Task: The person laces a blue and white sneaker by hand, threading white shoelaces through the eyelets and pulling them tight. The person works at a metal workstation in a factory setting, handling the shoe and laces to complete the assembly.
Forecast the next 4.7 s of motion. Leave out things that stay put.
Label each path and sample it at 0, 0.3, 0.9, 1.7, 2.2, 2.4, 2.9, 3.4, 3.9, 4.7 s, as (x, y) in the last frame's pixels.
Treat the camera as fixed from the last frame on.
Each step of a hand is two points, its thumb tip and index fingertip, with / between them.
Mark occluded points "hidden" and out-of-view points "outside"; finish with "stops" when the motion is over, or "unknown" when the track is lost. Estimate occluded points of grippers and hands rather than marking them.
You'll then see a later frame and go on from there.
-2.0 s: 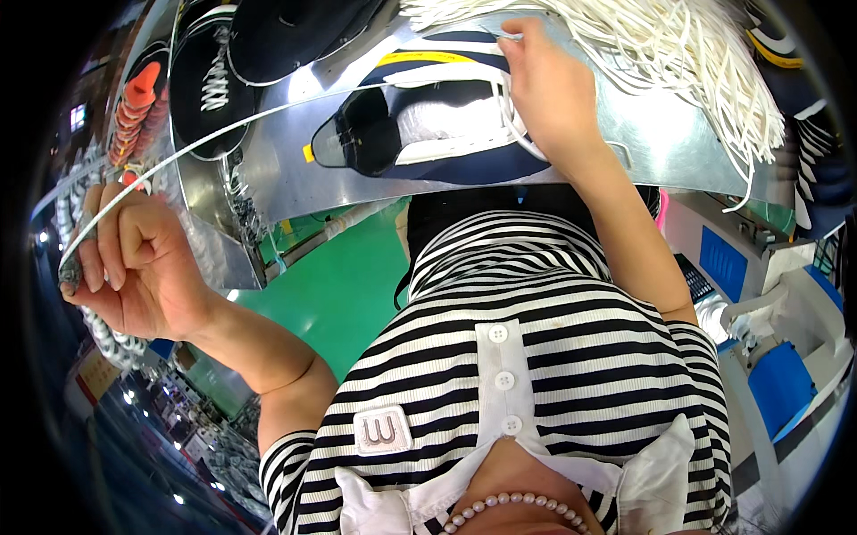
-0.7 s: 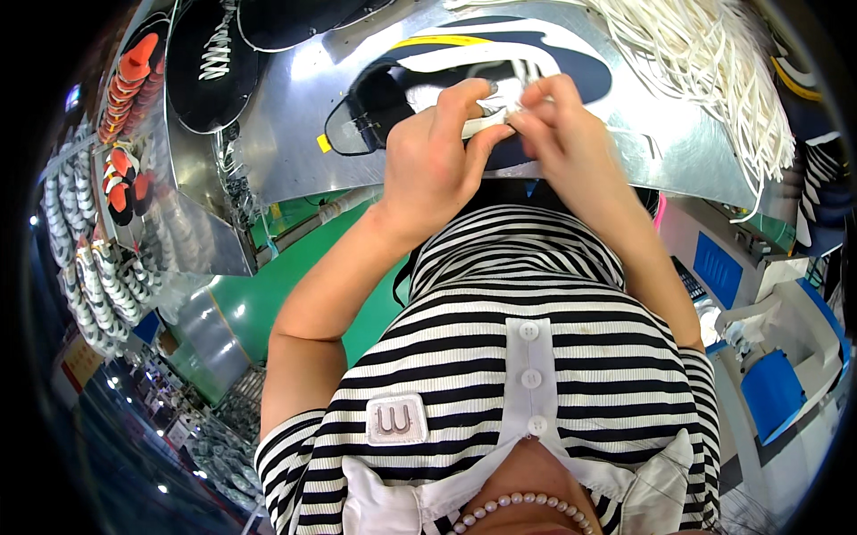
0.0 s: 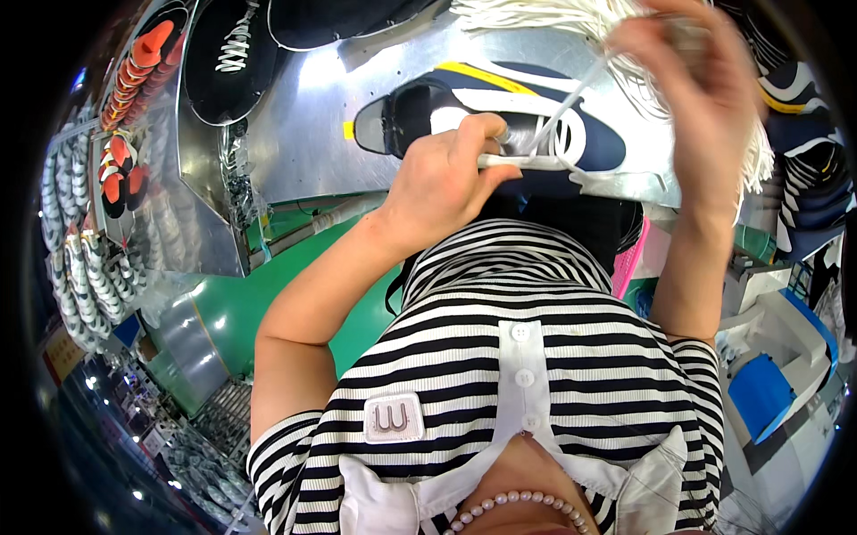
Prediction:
navy and white sneaker with yellow stripe: (493, 123) (481, 134) (494, 134) (488, 128) (487, 115) (486, 105) (489, 70) (491, 87) (486, 92) (492, 101)
white shoelace: (552, 126) (520, 139) (546, 140) (528, 141) (540, 118) (540, 107) (542, 95) (547, 116) (538, 79) (543, 96)
left hand: (513, 174)/(496, 128) (512, 126)/(470, 86) (534, 125)/(484, 90) (501, 132)/(486, 89) (481, 95)/(474, 66) (485, 98)/(452, 57) (511, 90)/(497, 75) (516, 108)/(518, 82) (527, 119)/(506, 94) (540, 144)/(526, 123)
right hand: (626, 37)/(623, 3) (509, 106)/(503, 79) (545, 95)/(539, 76) (533, 119)/(541, 97) (575, 139)/(597, 114) (571, 138)/(590, 121) (580, 228)/(575, 214) (541, 208)/(536, 199) (546, 84)/(553, 72) (542, 116)/(554, 120)

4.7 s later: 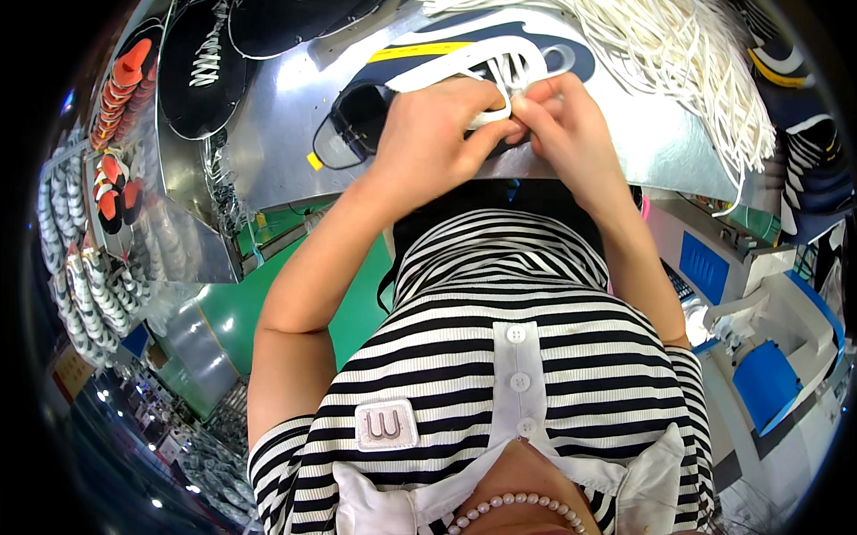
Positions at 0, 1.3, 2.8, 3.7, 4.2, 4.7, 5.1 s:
navy and white sneaker with yellow stripe: (458, 88) (439, 109) (427, 108) (433, 101) (430, 109) (428, 98) (418, 100)
white shoelace: (514, 78) (492, 105) (490, 94) (486, 94) (474, 96) (435, 100) (457, 93)
left hand: (513, 129)/(497, 108) (477, 104)/(420, 52) (475, 79)/(427, 57) (455, 85)/(415, 45) (449, 99)/(425, 50) (426, 57)/(416, 41) (417, 140)/(393, 91)
right hand: (514, 99)/(529, 102) (496, 70)/(491, 56) (509, 79)/(514, 70) (507, 71)/(505, 58) (499, 88)/(486, 64) (455, 192)/(442, 188) (518, 142)/(513, 135)

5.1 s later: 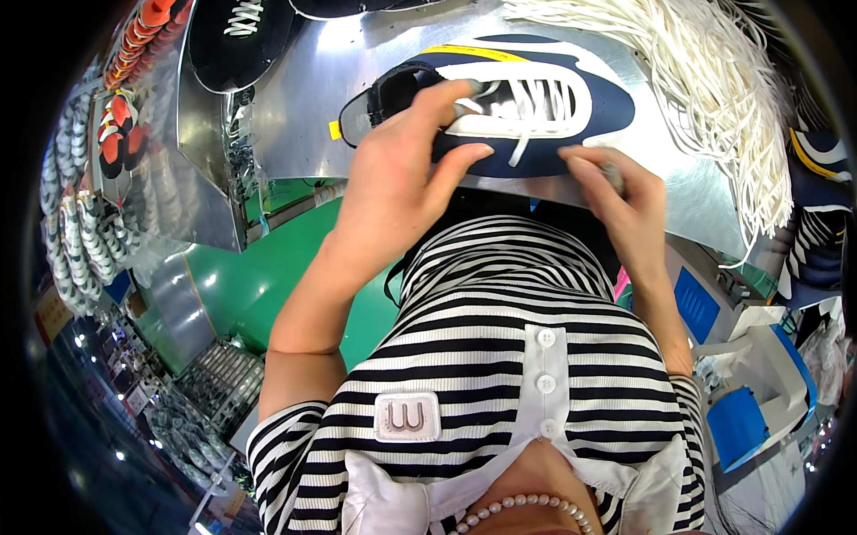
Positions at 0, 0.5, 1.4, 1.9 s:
navy and white sneaker with yellow stripe: (489, 107) (486, 104) (494, 109) (496, 128)
white shoelace: (530, 110) (524, 98) (543, 111) (551, 130)
left hand: (477, 147)/(466, 90) (516, 140)/(494, 110) (513, 154)/(515, 124) (488, 177)/(484, 139)
right hand: (570, 168)/(564, 158) (525, 109)/(526, 114) (576, 161)/(582, 163) (595, 66)/(601, 57)

